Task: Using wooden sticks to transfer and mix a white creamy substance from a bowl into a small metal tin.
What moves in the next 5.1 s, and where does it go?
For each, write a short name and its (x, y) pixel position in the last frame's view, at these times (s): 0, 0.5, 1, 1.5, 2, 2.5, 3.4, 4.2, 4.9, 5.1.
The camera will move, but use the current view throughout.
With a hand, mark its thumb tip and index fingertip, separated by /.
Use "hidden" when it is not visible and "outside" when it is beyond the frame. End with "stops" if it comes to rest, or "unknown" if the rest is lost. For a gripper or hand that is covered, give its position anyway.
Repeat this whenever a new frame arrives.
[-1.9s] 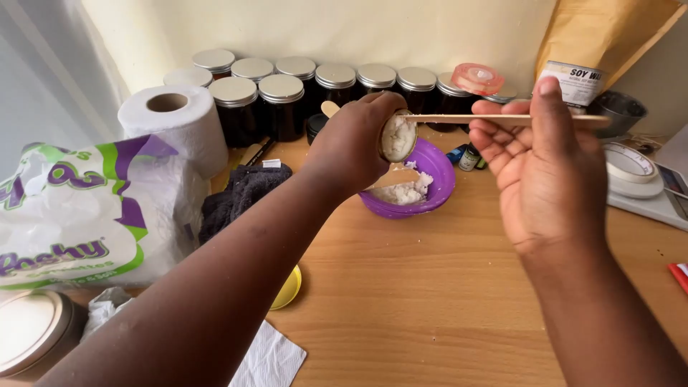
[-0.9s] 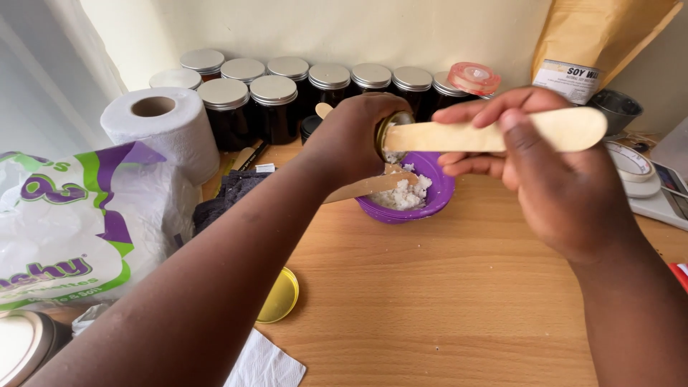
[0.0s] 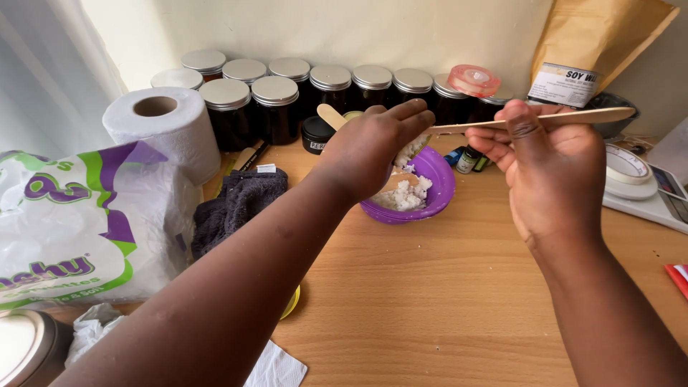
small gold metal tin: (410, 148) (417, 180) (427, 221) (440, 276) (426, 289) stops
flat wooden stick: (527, 121) (527, 125) (520, 146) (464, 212) (435, 227) (409, 250) (413, 236) (410, 232) (486, 196) (491, 200)
flat wooden stick: (391, 182) (391, 182) (391, 182) (391, 182) (346, 195) (356, 209) (353, 205) (361, 205) (389, 210) (384, 209)
left hand: (386, 142)/(435, 113) (392, 141)/(443, 118) (386, 132)/(442, 99) (444, 305)/(416, 269) (341, 176)/(353, 205) (330, 203)/(368, 223) (322, 201)/(344, 206) (326, 197)/(343, 204) (368, 202)/(378, 207) (365, 194)/(384, 204)
right hand: (514, 105)/(508, 115) (518, 107)/(510, 119) (517, 125)/(522, 135) (461, 226)/(443, 217) (440, 250)/(412, 229) (416, 273)/(384, 254) (419, 262)/(396, 244) (416, 260)/(393, 242) (498, 193)/(494, 195) (512, 192)/(498, 206)

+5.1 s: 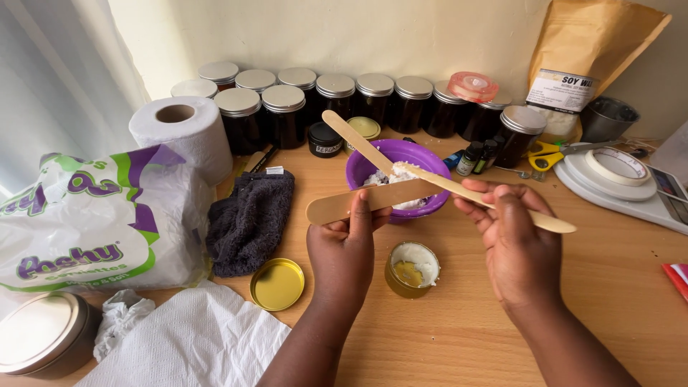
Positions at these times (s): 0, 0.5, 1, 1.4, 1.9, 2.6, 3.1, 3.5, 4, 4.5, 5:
flat wooden stick: (482, 198) (512, 199) (520, 197) (429, 213) (450, 223) (479, 191) (443, 222) (445, 210) (437, 209) (425, 214) (426, 212)
flat wooden stick: (374, 199) (374, 201) (346, 196) (359, 202) (345, 199) (334, 205) (326, 206) (332, 206) (334, 204) (330, 204) (341, 204)
left hand: (364, 192)/(382, 202) (358, 195)/(377, 200) (332, 191)/(354, 205) (344, 194)/(367, 209) (328, 196)/(345, 200) (330, 186)/(345, 194) (328, 211)/(328, 209) (336, 223)/(333, 211) (334, 218)/(329, 211) (326, 215)/(321, 211) (334, 217)/(327, 212)
right hand: (501, 190)/(487, 203) (531, 186)/(516, 203) (540, 185)/(528, 202) (427, 242)/(410, 217) (454, 247)/(430, 220) (478, 207)/(479, 186) (443, 237)/(439, 225) (446, 233)/(440, 228) (438, 228)/(434, 208) (430, 242)/(424, 226) (429, 236)/(418, 226)

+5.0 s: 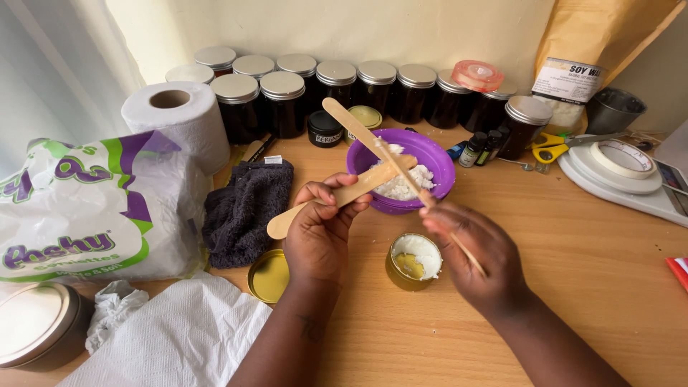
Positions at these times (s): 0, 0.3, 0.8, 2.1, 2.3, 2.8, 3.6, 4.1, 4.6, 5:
flat wooden stick: (430, 204) (440, 227) (465, 193) (445, 199) (463, 192) (450, 208) (473, 203) (514, 199) (492, 199) (506, 195)
flat wooden stick: (342, 196) (335, 190) (332, 189) (334, 190) (335, 181) (384, 185) (378, 186) (366, 185) (363, 184) (359, 175)
left hand: (334, 209)/(328, 204) (330, 188)/(342, 175) (325, 196)/(329, 173) (329, 198)/(319, 205) (323, 194)/(311, 195) (359, 181)/(364, 170) (373, 186)/(370, 176) (367, 185)/(368, 180) (356, 179)/(360, 176) (347, 176)/(345, 165)
right hand: (433, 229)/(422, 219) (431, 241)/(418, 228) (479, 205)/(467, 198) (451, 220)/(438, 210) (468, 201)/(459, 195) (439, 220)/(434, 229) (478, 198)/(464, 213) (525, 202)/(507, 210) (494, 202)/(486, 223) (509, 198)/(522, 187)

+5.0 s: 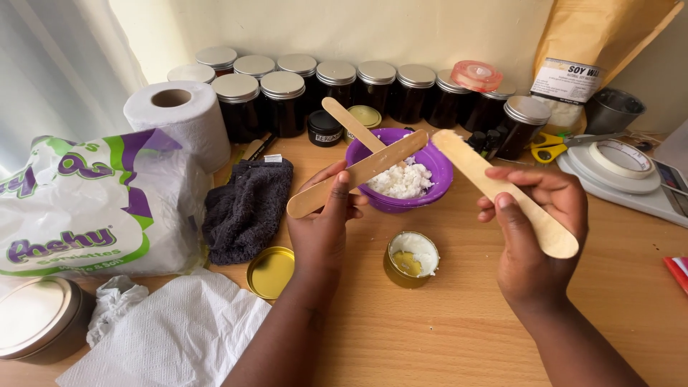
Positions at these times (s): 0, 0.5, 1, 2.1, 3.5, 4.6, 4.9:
small gold metal tin: (411, 259) (411, 259) (411, 259) (411, 259) (411, 259) (429, 268) (427, 269)
flat wooden stick: (503, 192) (442, 218) (459, 201) (489, 189) (525, 212) (536, 244) (521, 260)
flat wooden stick: (358, 173) (343, 185) (338, 190) (362, 199) (350, 179) stops
left hand: (346, 173)/(344, 163) (312, 186)/(319, 206) (316, 198)/(319, 221) (344, 226)/(345, 232) (425, 244)/(371, 210) (443, 306)/(426, 235) (439, 304)/(430, 255)
right hand: (506, 195)/(519, 184) (448, 239)/(434, 229) (470, 218)/(452, 199) (510, 178)/(507, 188) (610, 188)/(564, 173) (622, 239)/(580, 199) (591, 268)/(536, 271)

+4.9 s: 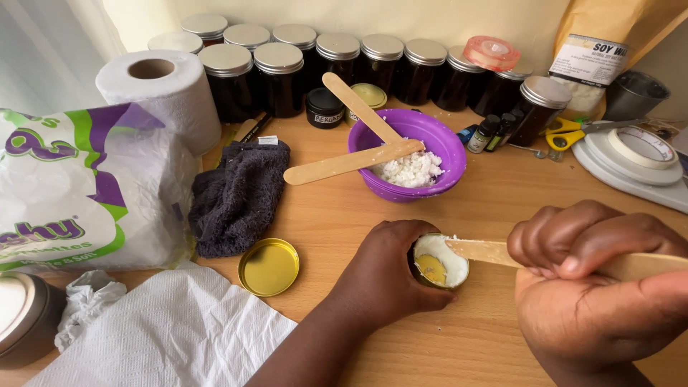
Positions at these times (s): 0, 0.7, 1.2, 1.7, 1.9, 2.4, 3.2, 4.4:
small gold metal tin: (440, 262) (439, 264) (440, 265) (446, 265) (445, 264) (445, 272) (448, 271) (450, 274)
flat wooden stick: (570, 260) (538, 264) (532, 238) (577, 224) (574, 241) (562, 262) (553, 230) (555, 280)
left hand: (450, 299)/(440, 245) (449, 301)/(439, 260) (450, 302)/(440, 259) (447, 310)/(437, 214) (434, 299)/(438, 224) (451, 311)/(448, 249) (446, 310)/(452, 233) (443, 314)/(449, 242)
right hand: outside/(579, 271) (634, 319)/(536, 287) (654, 254)/(556, 255) outside/(627, 223) (661, 205)/(638, 242) outside/(587, 275) outside/(607, 224) (661, 332)/(558, 314)

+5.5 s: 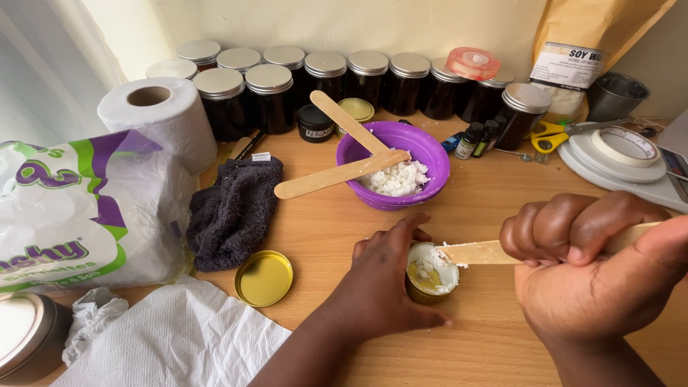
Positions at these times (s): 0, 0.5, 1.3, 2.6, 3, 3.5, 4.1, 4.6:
flat wooden stick: (557, 246) (513, 273) (520, 230) (519, 240) (563, 237) (555, 267) (522, 227) (557, 241)
left hand: (449, 329)/(428, 216) (440, 317)/(436, 255) (442, 313)/(433, 268) (442, 325)/(439, 262) (425, 313)/(423, 216) (445, 316)/(438, 257) (444, 320)/(439, 253) (448, 323)/(439, 235)
right hand: outside/(588, 252) (597, 291)/(532, 295) (614, 177)/(542, 218) (596, 195)/(533, 233) outside/(604, 239) (662, 254)/(564, 272) (609, 174)/(543, 214) (683, 214)/(591, 248)

